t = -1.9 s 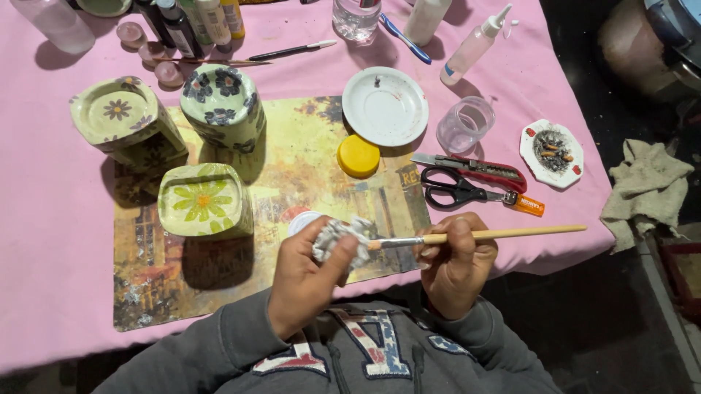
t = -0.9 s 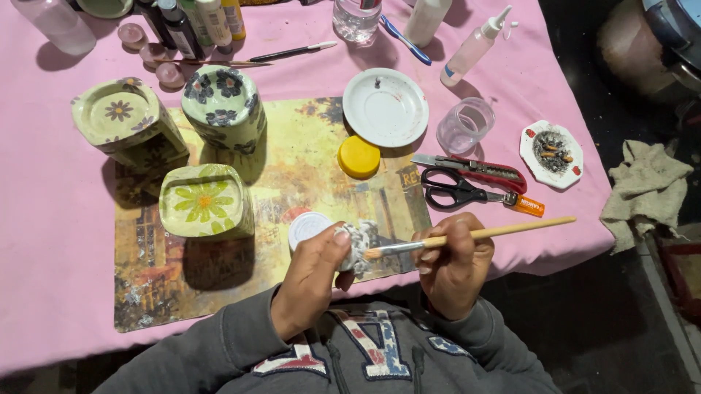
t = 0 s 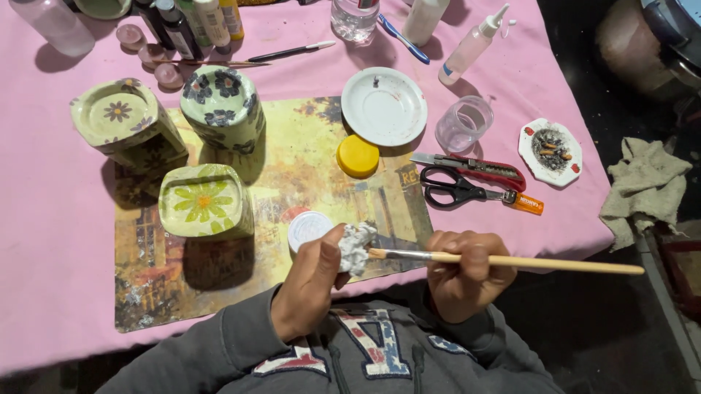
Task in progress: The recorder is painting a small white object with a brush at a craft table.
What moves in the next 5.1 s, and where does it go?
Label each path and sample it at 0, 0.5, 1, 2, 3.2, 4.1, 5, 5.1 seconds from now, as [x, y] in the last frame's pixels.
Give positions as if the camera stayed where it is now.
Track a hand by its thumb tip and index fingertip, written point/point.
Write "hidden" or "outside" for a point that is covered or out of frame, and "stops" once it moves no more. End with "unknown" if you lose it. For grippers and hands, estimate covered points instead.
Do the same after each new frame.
wooden-handled flat paintbrush: [504, 262] [399, 263] [405, 262] [426, 263] [467, 258] [487, 244] [468, 264] [467, 259]
crumpled white tissue: [354, 247] [362, 238] [359, 238] [382, 241] [355, 255] [341, 233] [324, 237] [335, 250]
left hand: [329, 243]/[361, 237] [361, 292]/[365, 215] [373, 302]/[395, 236] [376, 317]/[404, 230] [349, 265]/[366, 244] [340, 241]/[344, 224] [329, 236]/[330, 226] [345, 255]/[345, 244]
right hand: [479, 248]/[463, 253] [363, 268]/[364, 231] [367, 274]/[362, 256] [381, 277]/[388, 261] [440, 251]/[421, 253] [466, 225]/[445, 246] [461, 262]/[419, 261] [473, 249]/[431, 249]

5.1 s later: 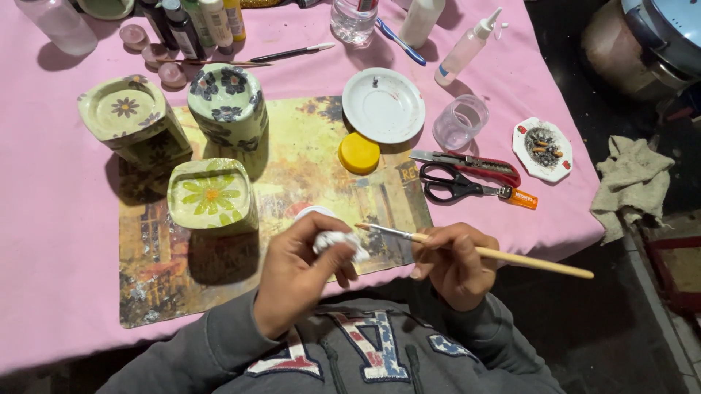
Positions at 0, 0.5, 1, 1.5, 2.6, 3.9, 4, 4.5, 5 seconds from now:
wooden-handled flat paintbrush: [473, 248] [452, 221] [352, 169] [350, 171] [354, 177] [354, 177] [356, 178] [366, 169] [404, 292]
crumpled white tissue: [341, 244] [330, 274] [255, 330] [257, 351] [341, 273] hidden hidden [457, 227] [457, 227]
left hand: [350, 249]/[350, 238] [334, 277]/[344, 271] [293, 331]/[261, 338] [293, 356]/[254, 354] [339, 285]/[355, 249] [313, 305]/[308, 303] [315, 313]/[312, 310] [313, 320]/[309, 320] [315, 327]/[313, 326]
right hand: [476, 242]/[434, 242] [424, 196]/[424, 179] [355, 176]/[331, 166] [396, 240]/[379, 243] [377, 289]/[372, 276] [412, 223]/[418, 211] [401, 221]/[407, 207] [387, 187]/[394, 187] [443, 309]/[440, 295]

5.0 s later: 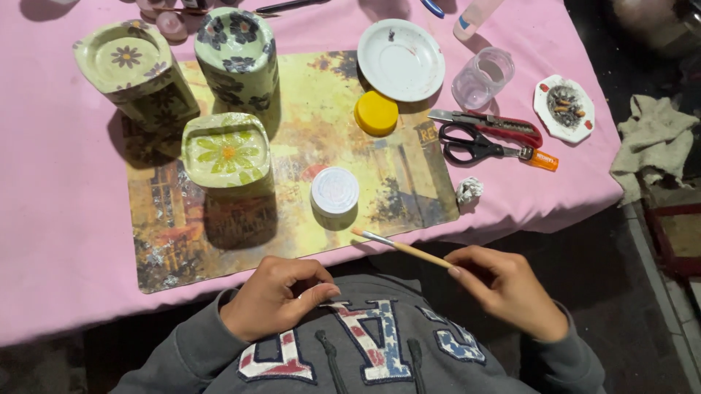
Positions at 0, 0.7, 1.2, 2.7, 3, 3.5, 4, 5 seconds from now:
wooden-handled flat paintbrush: [421, 254] [415, 241] [413, 240] [408, 199] [387, 196] [396, 182] [421, 174] [476, 115]
small jar with white lid: [334, 190] [334, 190] [336, 185] [305, 139] stops
left hand: [331, 291]/[328, 290] [333, 291]/[330, 289] [332, 290]/[329, 290] [326, 280]/[324, 278] [326, 274]/[323, 274] [326, 272]/[323, 272] [324, 272]/[321, 272] [318, 258]/[317, 247]
right hand: [455, 271]/[451, 258] [448, 262]/[446, 249] [442, 259]/[438, 248] [441, 218]/[438, 210] [421, 215]/[418, 207] [429, 202]/[426, 195] [445, 194]/[443, 186] [458, 165]/[476, 159]

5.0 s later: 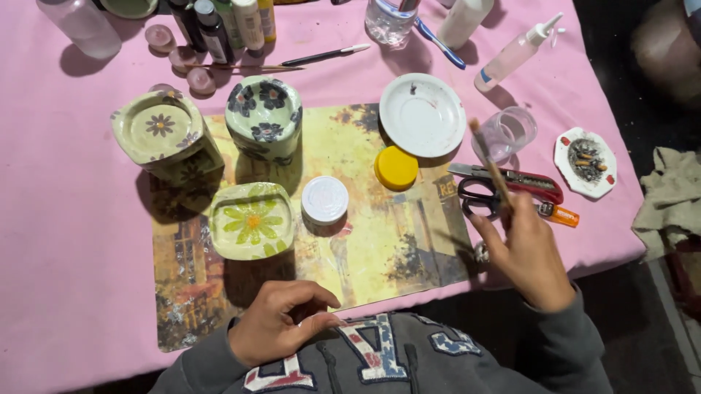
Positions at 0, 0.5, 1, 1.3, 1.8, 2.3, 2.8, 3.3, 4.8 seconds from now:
wooden-handled flat paintbrush: [498, 181] [547, 228] [514, 240] [518, 252] [505, 253] [511, 249] [497, 245] [502, 245] [479, 249]
crumpled white tissue: [483, 253] [438, 283] [333, 272] [344, 253] [339, 242] [351, 258] [369, 235] [339, 244] [398, 289]
left hand: [334, 319]/[332, 306] [390, 306]/[398, 264] [334, 288]/[329, 264] [331, 268]/[334, 251] [368, 252]/[369, 241] [337, 280]/[340, 267] [360, 262]/[366, 229] [329, 271]/[332, 239] [387, 293]/[388, 282]
right hand: [477, 221]/[496, 215] [453, 283]/[486, 279] [520, 268]/[495, 286] [523, 282]/[495, 294] [513, 280]/[485, 293] [517, 274]/[490, 286] [505, 267]/[480, 282] [510, 265]/[485, 281] [490, 267]/[463, 279]

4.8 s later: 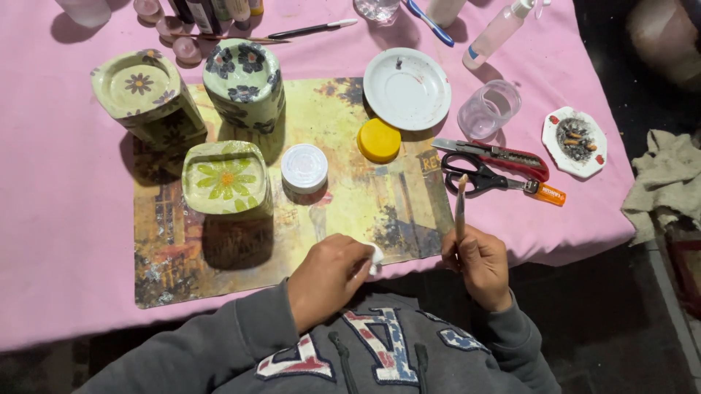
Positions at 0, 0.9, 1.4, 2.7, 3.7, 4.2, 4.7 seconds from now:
wooden-handled flat paintbrush: [460, 224] [434, 262] [461, 259] [440, 208] [444, 236] [450, 195] [455, 201]
crumpled white tissue: [373, 258] [368, 258] [330, 245] [360, 267] [360, 237] [363, 253] [385, 262]
left hand: [366, 266]/[368, 255] [364, 274]/[370, 240] [327, 248]/[337, 236] [367, 264]/[369, 255] [355, 238]/[363, 213] [368, 256]/[363, 234] [372, 259]/[382, 240]
right hand: [469, 242]/[445, 255] [441, 268]/[430, 256] [475, 266]/[463, 254] [451, 218]/[453, 206] [462, 248]/[464, 240] [459, 203]/[462, 197] [377, 278]/[376, 227]

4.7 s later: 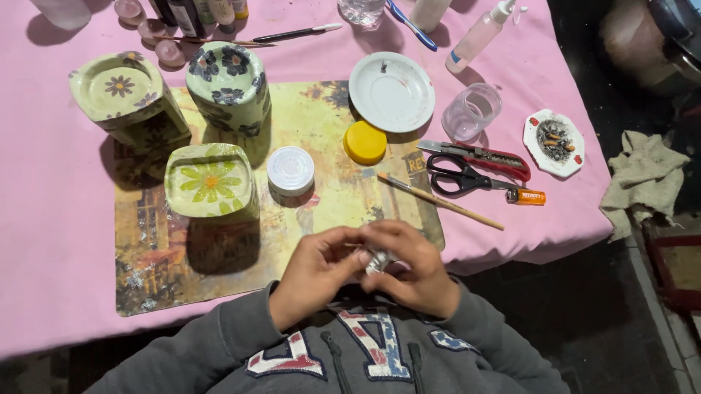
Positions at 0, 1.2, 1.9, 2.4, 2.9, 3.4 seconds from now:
crumpled white tissue: [377, 259] hidden [328, 95] [334, 93] stops
left hand: [363, 258]/[373, 239] [274, 278]/[378, 258] [251, 325]/[291, 314] [252, 307]/[286, 305] [269, 346]/[296, 332] [288, 324]/[337, 263]
right hand: [368, 276]/[367, 225] [343, 283]/[335, 264] [327, 109]/[320, 94] [380, 117]/[369, 92] [423, 269]/[416, 256] [407, 349]/[395, 269]

